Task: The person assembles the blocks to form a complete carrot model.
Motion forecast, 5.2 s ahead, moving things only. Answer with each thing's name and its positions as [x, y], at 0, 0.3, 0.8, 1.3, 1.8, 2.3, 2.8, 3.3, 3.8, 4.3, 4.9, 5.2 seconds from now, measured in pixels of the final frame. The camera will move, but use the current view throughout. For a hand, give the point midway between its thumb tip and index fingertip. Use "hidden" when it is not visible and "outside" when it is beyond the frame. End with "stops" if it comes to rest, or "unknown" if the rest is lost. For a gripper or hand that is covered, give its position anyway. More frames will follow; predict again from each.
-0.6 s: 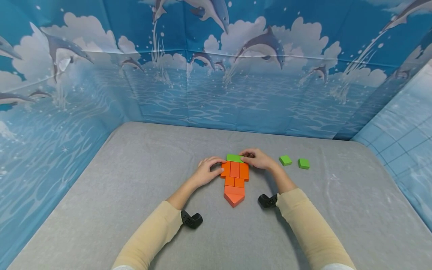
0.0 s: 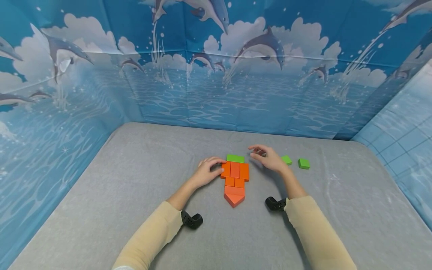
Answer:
small green square block: [304, 164] [304, 164] [304, 164] [304, 164] [282, 151] [251, 151] [247, 154] stops
right hand: [257, 152] [286, 150] [314, 161] [314, 162] [291, 151] [260, 152] [256, 154] [257, 154] [256, 155] [271, 147] [296, 158] [294, 158]

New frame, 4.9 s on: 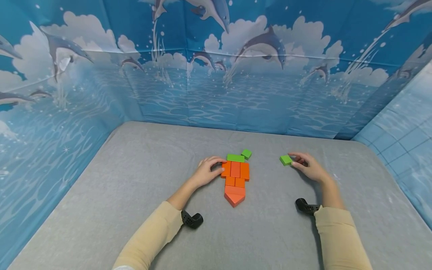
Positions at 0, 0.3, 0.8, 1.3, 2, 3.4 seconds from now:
small green square block: [286, 160] [286, 160] [286, 160] [265, 148] [232, 148] [225, 151]
right hand: [297, 158] [295, 158] [294, 158] [274, 147] [240, 146] [234, 148]

